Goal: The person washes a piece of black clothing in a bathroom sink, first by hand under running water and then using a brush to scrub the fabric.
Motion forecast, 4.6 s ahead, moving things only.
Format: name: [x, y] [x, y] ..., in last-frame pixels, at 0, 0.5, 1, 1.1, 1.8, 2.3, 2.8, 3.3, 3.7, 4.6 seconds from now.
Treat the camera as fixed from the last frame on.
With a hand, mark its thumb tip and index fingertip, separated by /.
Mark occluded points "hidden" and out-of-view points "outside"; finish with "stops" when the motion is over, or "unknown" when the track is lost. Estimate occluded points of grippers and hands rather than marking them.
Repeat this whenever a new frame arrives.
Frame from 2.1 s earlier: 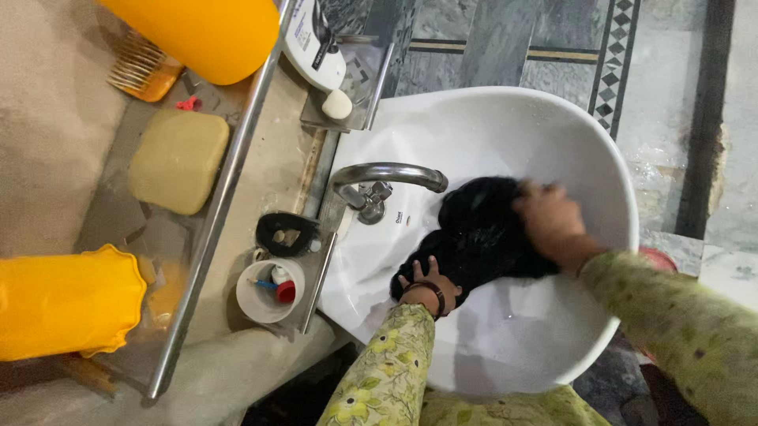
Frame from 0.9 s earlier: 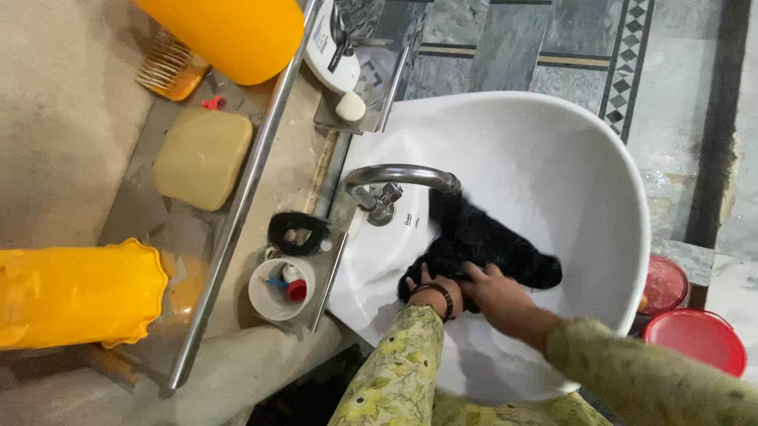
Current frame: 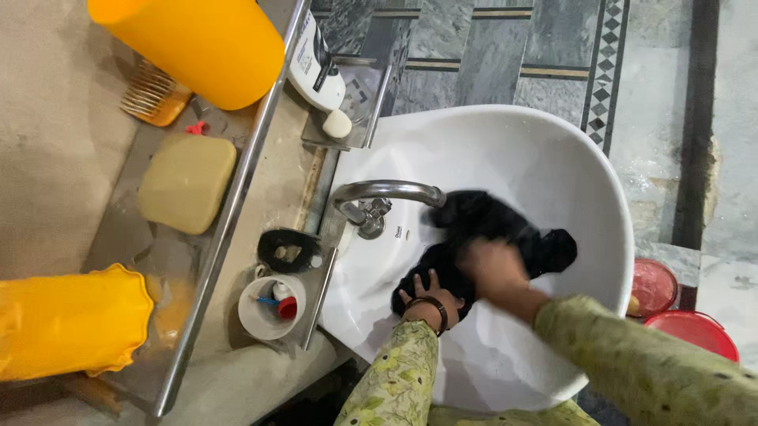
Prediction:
black cloth garment: [480, 237] [482, 234] [471, 247] [469, 253] [478, 237] [478, 231] [475, 232] [484, 269] [492, 265] [467, 278]
left hand: [463, 303]/[444, 299] [468, 301]/[452, 286] [457, 314]/[446, 292] [459, 307]/[452, 296] [462, 303]/[441, 281] [467, 298]/[438, 271] [445, 321]/[466, 297] [447, 297]/[443, 288] [433, 292]/[429, 288] [435, 308]/[429, 285]
right hand: [477, 271]/[470, 261] [477, 265]/[456, 250] [478, 295]/[463, 286] [523, 283]/[501, 273] [530, 222]/[515, 202] [526, 222]/[513, 199] [507, 210]/[493, 190] [516, 261]/[502, 225] [541, 218]/[551, 187] [491, 265]/[462, 243]

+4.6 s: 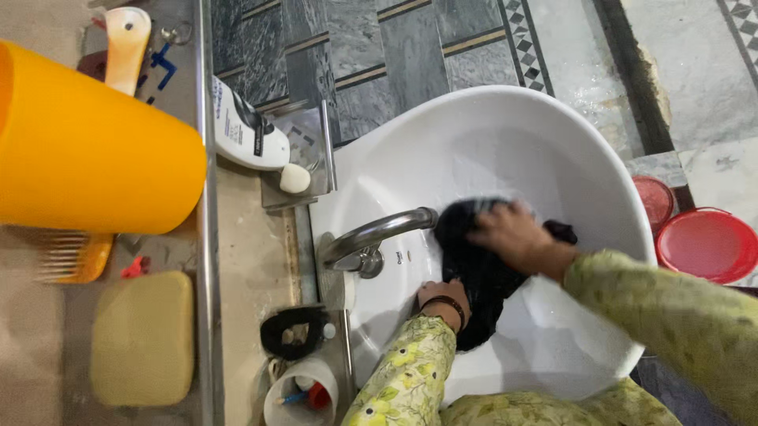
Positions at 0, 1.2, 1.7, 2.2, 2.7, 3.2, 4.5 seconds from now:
black cloth garment: [486, 270] [477, 258] [475, 251] [478, 247] [488, 260] [485, 261] [496, 195]
left hand: [466, 311]/[450, 289] [452, 292]/[445, 288] [460, 310]/[443, 296] [456, 304]/[445, 296] [457, 304]/[444, 291] [458, 318]/[448, 317] [515, 193]/[512, 199]
right hand: [505, 249]/[467, 237] [504, 273]/[481, 272] [481, 286]/[477, 278] [492, 285]/[467, 270] [503, 286]/[473, 277] [514, 191]/[489, 162] [543, 213]/[564, 205]

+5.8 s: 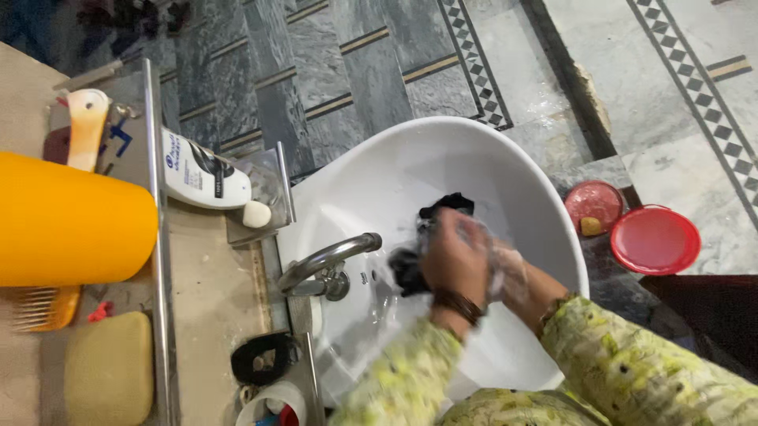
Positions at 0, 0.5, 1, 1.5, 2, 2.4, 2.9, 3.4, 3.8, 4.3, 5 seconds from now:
black cloth garment: [420, 248] [451, 232] [466, 212] [459, 205] [466, 275] [459, 222] [450, 227] [471, 293] [476, 295] [440, 268] [485, 240]
left hand: [471, 221]/[464, 218] [417, 240]/[400, 233] [480, 230]/[480, 221] [473, 213]/[469, 219] [448, 252]/[431, 226] [505, 228]/[498, 229] [471, 231]/[470, 237] [458, 252]/[443, 232] [467, 221]/[468, 230] [512, 237]/[510, 244] [527, 270]/[522, 262]
right hand: [446, 238]/[448, 249] [499, 224]/[497, 227] [452, 245]/[445, 256] [455, 240]/[453, 245] [472, 266]/[486, 257] [464, 230]/[451, 258] [448, 251]/[452, 258] [468, 245]/[482, 245] [469, 247]/[469, 256] [461, 242]/[472, 244] [498, 224]/[476, 232]

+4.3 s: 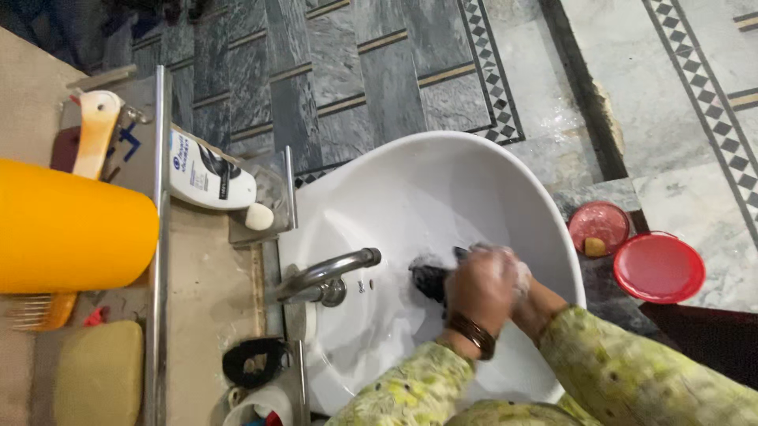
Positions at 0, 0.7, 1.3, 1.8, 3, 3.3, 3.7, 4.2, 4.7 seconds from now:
black cloth garment: [436, 282] [483, 256] [474, 301] [441, 247] [453, 270] [471, 253] [470, 307] [456, 281] [469, 277]
left hand: [509, 257]/[506, 263] [522, 290]/[518, 281] [450, 228]/[454, 234] [415, 270]/[390, 241] [405, 242]/[397, 228] [493, 283]/[470, 252] [479, 246]/[471, 236] [413, 246]/[397, 236] [507, 252]/[497, 238]
right hand: [458, 256]/[469, 259] [497, 240]/[474, 246] [458, 257]/[451, 257] [489, 244]/[501, 240] [477, 278]/[486, 273] [467, 253]/[467, 275] [447, 252]/[449, 268] [479, 286]/[496, 285] [475, 250]/[479, 251]

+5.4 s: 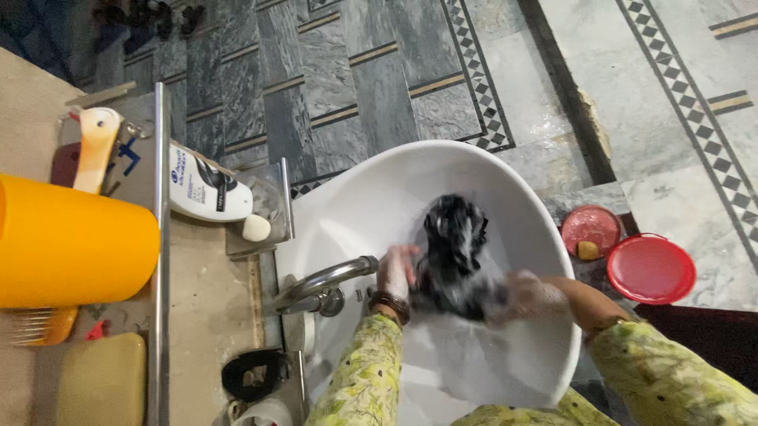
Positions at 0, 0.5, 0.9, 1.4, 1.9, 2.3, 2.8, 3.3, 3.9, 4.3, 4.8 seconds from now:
black cloth garment: [452, 258] [479, 250] [479, 250] [472, 253] [449, 256] [454, 309] [445, 306] [462, 289] [457, 300] [476, 256] [459, 291]
left hand: [396, 240]/[415, 243] [517, 285]/[507, 273] [463, 252]/[457, 247] [488, 274]/[476, 275] [508, 270]/[506, 258] [401, 255]/[390, 245] [506, 279]/[506, 272] [433, 240]/[424, 224] [517, 287]/[512, 284] [492, 273]/[481, 259] [436, 304]/[420, 269]
right hand: [502, 298]/[501, 283] [474, 265]/[471, 266] [463, 253]/[460, 254] [480, 269]/[476, 276] [461, 253]/[455, 261] [479, 277]/[480, 283] [482, 265]/[465, 282] [486, 249]/[469, 264] [481, 252]/[462, 260] [472, 240]/[454, 245] [457, 252]/[468, 242]

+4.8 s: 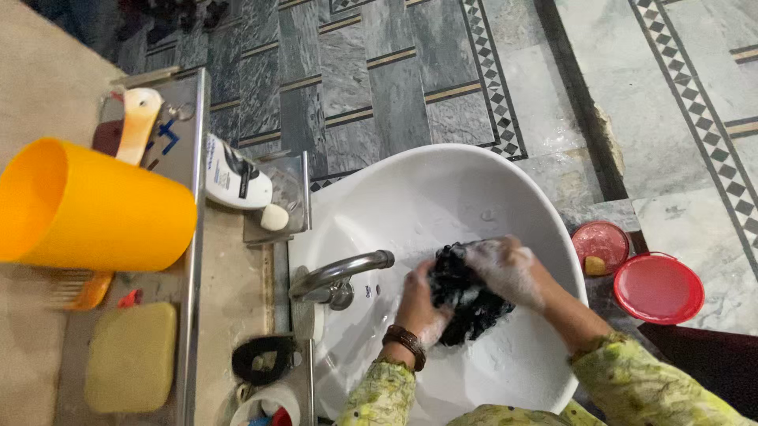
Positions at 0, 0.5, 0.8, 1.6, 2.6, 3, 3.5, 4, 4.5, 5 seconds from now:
black cloth garment: [465, 296] [469, 281] [469, 281] [449, 306] [420, 305] [425, 305] [424, 294] [432, 275] [437, 291] [451, 259]
white scrub brush: [307, 318] [307, 318] [307, 318] [464, 328] [477, 325] [499, 286] [437, 359] [469, 244] [444, 250] [427, 314]
left hand: [445, 304]/[430, 270] [418, 302]/[418, 292] [405, 326]/[401, 321] [417, 325]/[420, 308] [377, 299]/[387, 285] [355, 295]/[356, 282] [372, 296]/[360, 280] [399, 295]/[398, 291] [443, 364]/[436, 316] [441, 370]/[441, 338]
right hand: [469, 254]/[479, 246] [386, 342]/[382, 325] [313, 343]/[324, 332] [484, 351]/[466, 319] [481, 336]/[454, 323] [510, 279]/[488, 279] [446, 374]/[444, 326] [493, 283]/[485, 212] [455, 272]/[452, 228] [434, 326]/[416, 288]

